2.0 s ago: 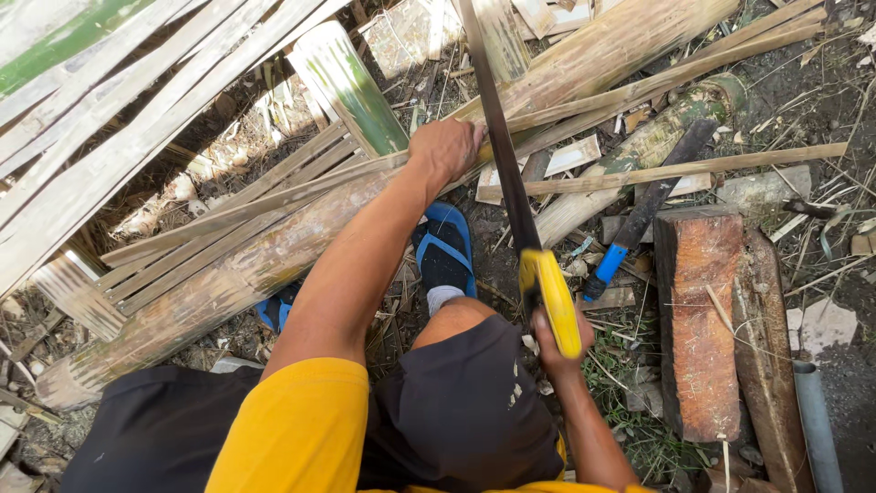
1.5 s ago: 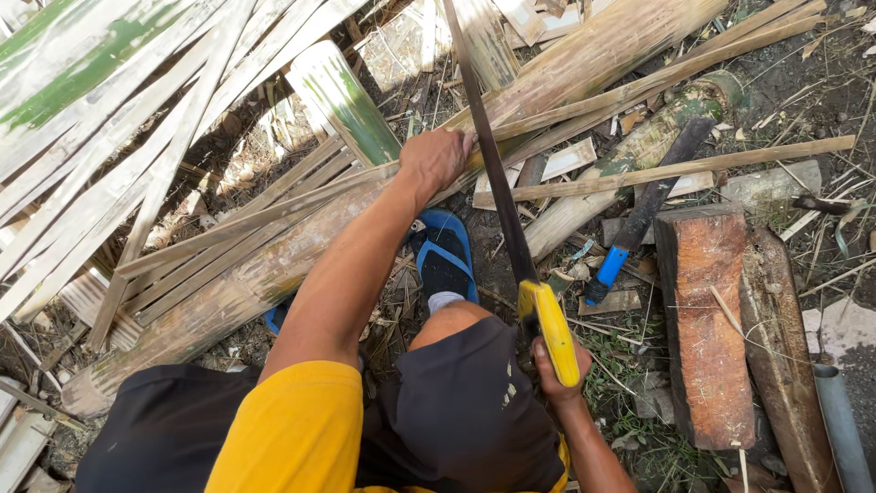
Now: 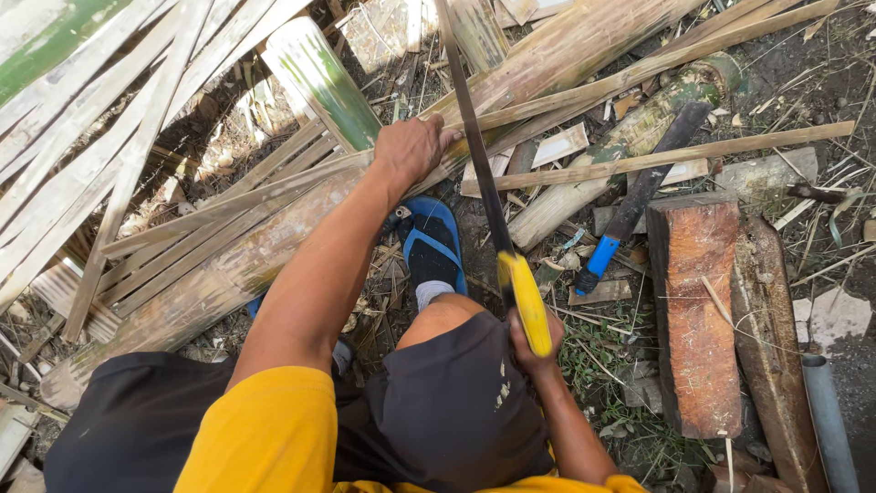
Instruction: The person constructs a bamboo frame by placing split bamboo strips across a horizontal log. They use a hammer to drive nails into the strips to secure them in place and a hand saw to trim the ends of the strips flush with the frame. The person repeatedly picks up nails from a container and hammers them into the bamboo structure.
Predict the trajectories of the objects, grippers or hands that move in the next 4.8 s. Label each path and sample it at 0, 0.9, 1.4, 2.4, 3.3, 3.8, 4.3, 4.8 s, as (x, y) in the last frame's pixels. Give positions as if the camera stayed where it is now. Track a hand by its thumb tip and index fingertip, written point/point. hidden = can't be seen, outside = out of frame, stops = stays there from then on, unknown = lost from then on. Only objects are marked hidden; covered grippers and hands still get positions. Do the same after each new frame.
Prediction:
hand saw with yellow handle: (495, 219) (574, 69) (544, 81) stops
claw hammer: hidden (358, 267) (358, 267) (358, 267) (358, 267) (358, 267) (361, 264) (372, 279)
split bamboo strip: (281, 189) (163, 230) (230, 227) (227, 223) (232, 216) (215, 218) (200, 218) (200, 218)
left hand: (457, 136)/(435, 133) (282, 143)/(285, 119) (157, 248)/(155, 222) (166, 265)/(161, 252) (162, 252)/(162, 244) (198, 407)/(201, 404) (260, 408)/(262, 408) (240, 423)/(236, 426)
right hand: (515, 314)/(514, 312) (548, 213)/(559, 169) (275, 149)/(256, 133) (289, 147)/(273, 140) (302, 142)/(289, 129) (295, 145)/(276, 124) (364, 273)/(339, 258) (375, 277)/(359, 263)

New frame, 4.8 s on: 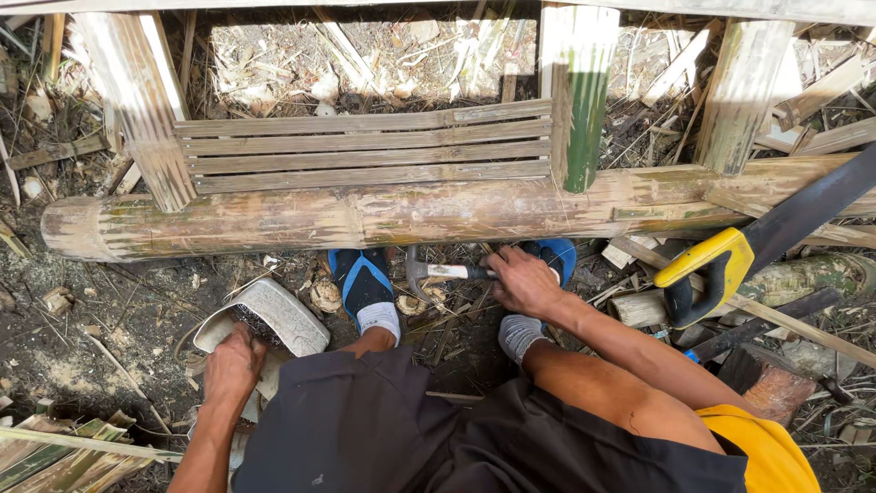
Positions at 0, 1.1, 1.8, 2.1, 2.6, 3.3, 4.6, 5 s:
claw hammer: (463, 271) (602, 179) (629, 174) (587, 158) (605, 161) (587, 141) (600, 120) (600, 114)
split bamboo strip: (363, 122) (366, 120) (364, 120) (364, 121) (366, 117) (382, 99) stops
left hand: (257, 343)/(247, 341) (544, 105)/(545, 93) (521, 110)/(502, 102) (521, 108)/(502, 103) (520, 106)/(499, 106) (267, 311)/(264, 310) (304, 307)/(309, 297) (252, 292)/(254, 290)
right hand: (502, 287)/(489, 263) (603, 201)/(610, 181) (622, 207)/(619, 203) (600, 186)/(602, 183) (596, 185)/(594, 182) (580, 173)/(589, 173) (583, 161)/(593, 164) (581, 147)/(597, 160)

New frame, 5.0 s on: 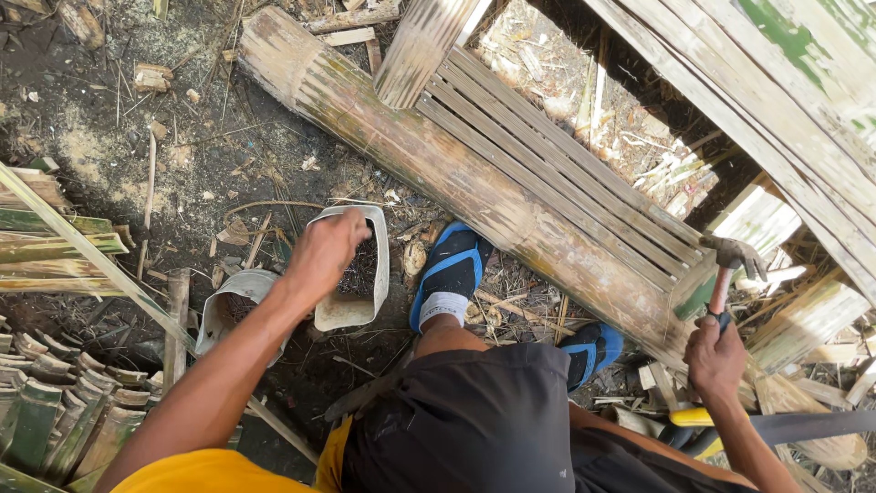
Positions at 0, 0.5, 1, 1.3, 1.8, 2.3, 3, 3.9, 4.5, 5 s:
hand saw with yellow handle: (780, 427) (780, 427) (780, 427) (780, 427) (780, 427) (780, 427) (780, 427) (780, 427) (757, 430) (707, 425)
claw hammer: (720, 294) (559, 135) (488, 101) (488, 101) (507, 94) (488, 84) (490, 96) (607, 251) (616, 248) (616, 248)
left hand: (358, 229)/(356, 226) (423, 31)/(421, 25) (431, 41)/(424, 31) (430, 41)/(424, 33) (501, 93)/(498, 78) (501, 93)/(501, 84) (519, 88)/(508, 85) (528, 105)/(539, 86) (716, 237)/(716, 209) (695, 365)/(721, 355)
right hand: (708, 313)/(701, 326) (562, 167)/(557, 179) (493, 123)/(494, 119) (491, 125)/(494, 123) (509, 123)/(512, 123) (502, 111)/(510, 115) (511, 117)/(510, 108) (640, 283)/(650, 267) (693, 427)/(691, 434) (624, 423)/(643, 427)

